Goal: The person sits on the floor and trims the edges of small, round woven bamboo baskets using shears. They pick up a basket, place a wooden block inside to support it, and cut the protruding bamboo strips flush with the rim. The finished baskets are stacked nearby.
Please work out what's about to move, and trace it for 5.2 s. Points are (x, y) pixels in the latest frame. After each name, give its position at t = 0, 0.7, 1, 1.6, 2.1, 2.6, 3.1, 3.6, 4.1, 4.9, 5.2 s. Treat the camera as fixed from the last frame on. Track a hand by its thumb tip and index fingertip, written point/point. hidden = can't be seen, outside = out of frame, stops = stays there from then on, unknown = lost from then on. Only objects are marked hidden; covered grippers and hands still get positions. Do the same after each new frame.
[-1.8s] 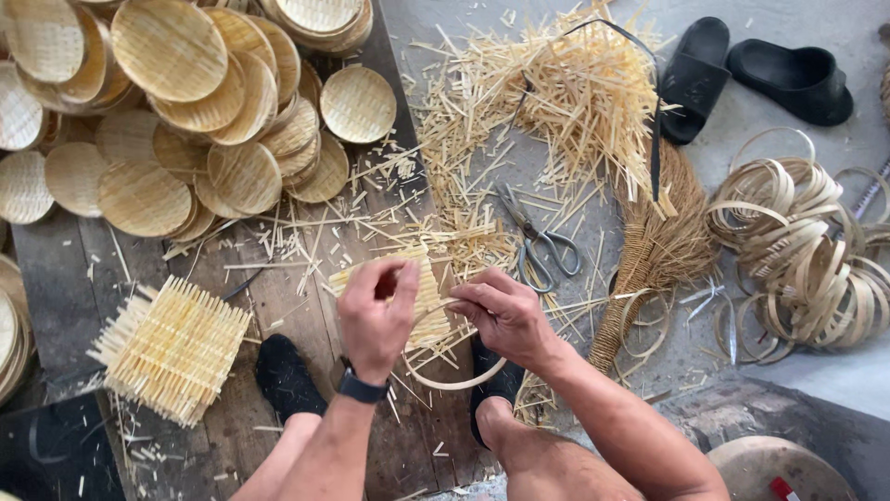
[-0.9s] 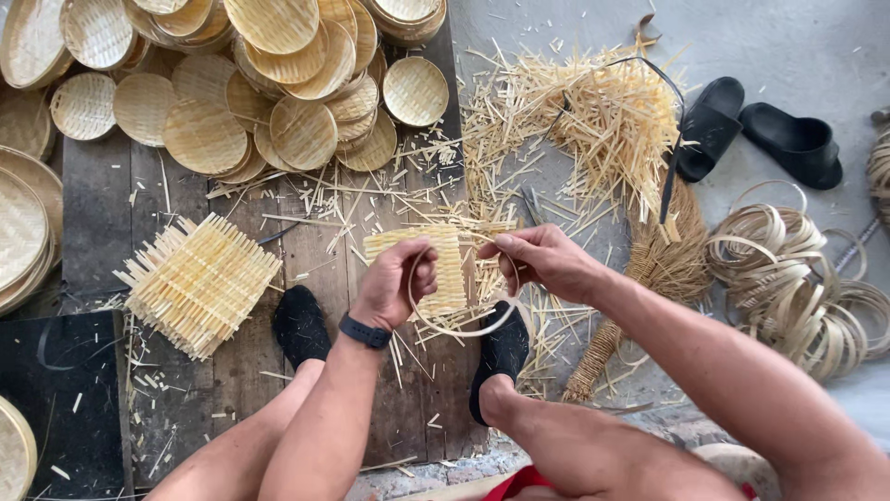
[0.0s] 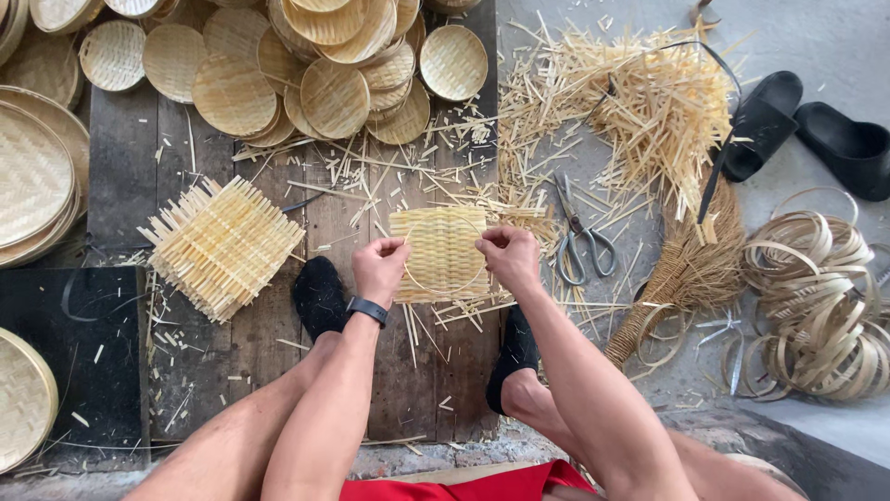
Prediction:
small woven bamboo basket piece: (441, 255) (441, 255) (441, 255) (441, 255) (452, 260) (454, 255) (454, 251) (447, 244) (445, 265) (450, 236) (471, 223)
round wooden block with handle: hidden hidden hidden hidden hidden hidden hidden hidden hidden (433, 253) (451, 246)
metal shears: (577, 230) (577, 230) (577, 230) (577, 230) (577, 230) (577, 230) (577, 230) (577, 230) (577, 230) (563, 236) (564, 248)
left hand: (407, 244)/(403, 242) (405, 249)/(397, 243) (408, 251)/(400, 245) (408, 260)/(402, 256) (446, 232)/(452, 222) (448, 228)/(447, 223) (442, 221)/(443, 221) (427, 221)/(415, 219) (428, 241)/(418, 228) (456, 265)/(443, 230) (467, 262)/(476, 233)
right hand: (478, 242)/(483, 240) (473, 240)/(478, 236) (475, 240)/(480, 237) (476, 250)/(481, 246) (440, 296)/(439, 312) (440, 297)/(444, 307) (468, 231)/(475, 237) (430, 213)/(443, 218) (530, 203)/(539, 201) (565, 274)/(579, 257) (557, 281)/(565, 273)

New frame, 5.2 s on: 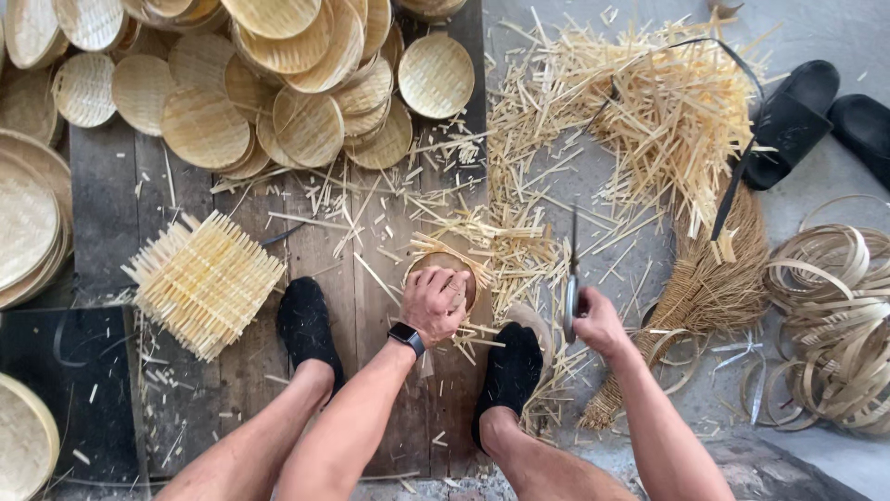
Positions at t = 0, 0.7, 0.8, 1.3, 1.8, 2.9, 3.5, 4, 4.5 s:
metal shears: (573, 278) (523, 299) (523, 298) (516, 294) (521, 288) (521, 286) (512, 280) stops
left hand: (460, 300)/(468, 272) (465, 310)/(440, 260) (465, 311)/(443, 260) (458, 311)/(454, 262) (456, 307)/(455, 266) (468, 306)/(456, 261) (465, 306)/(448, 259) (456, 305)/(466, 270) (455, 310)/(475, 281)
right hand: (563, 315)/(574, 305) (543, 318)/(555, 311) (536, 311)/(554, 303) (533, 310)/(553, 298) (541, 301)/(553, 293) (543, 299)/(556, 289) (530, 297)/(550, 283) (531, 296)/(546, 278) (530, 295)/(553, 276)

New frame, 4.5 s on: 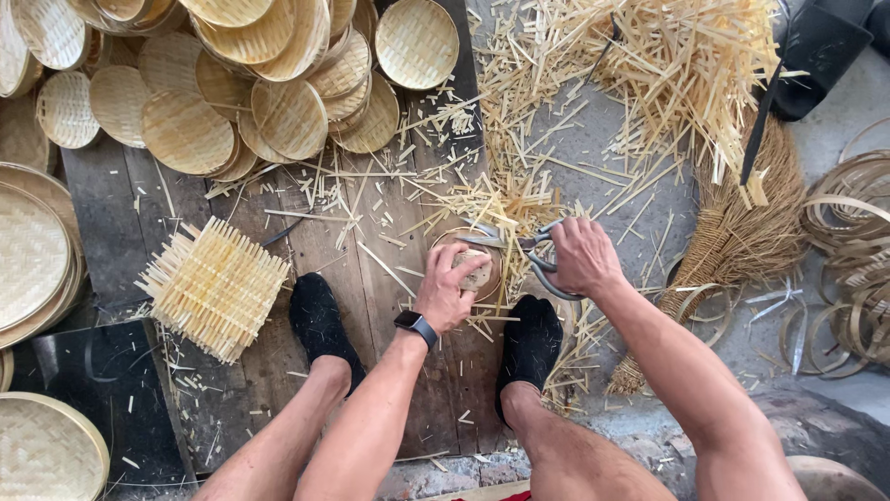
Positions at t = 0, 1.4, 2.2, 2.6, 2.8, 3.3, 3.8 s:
thin bamboo rim hoop: hidden (477, 277) (473, 258) (479, 258) (466, 259) outside outside
small woven bamboo basket piece: (466, 262) (477, 277) (473, 258) (479, 258) (466, 259) outside outside
round wooden block with handle: (469, 267) (480, 289) (478, 260) (501, 268) (502, 279) (515, 270) (476, 252)
metal shears: (526, 246) (589, 226) stops
left hand: (469, 289)/(485, 257) (462, 251)/(461, 247) (447, 266)/(450, 258) (474, 257)/(475, 237) (443, 233)/(454, 240) (390, 193)/(404, 193) (410, 249)/(396, 228)
right hand: (545, 261)/(567, 237) (502, 259)/(504, 261) (509, 256)/(509, 269) (486, 289)/(501, 260) (502, 287)/(501, 269) (528, 277)/(518, 262) (501, 255)/(494, 256)

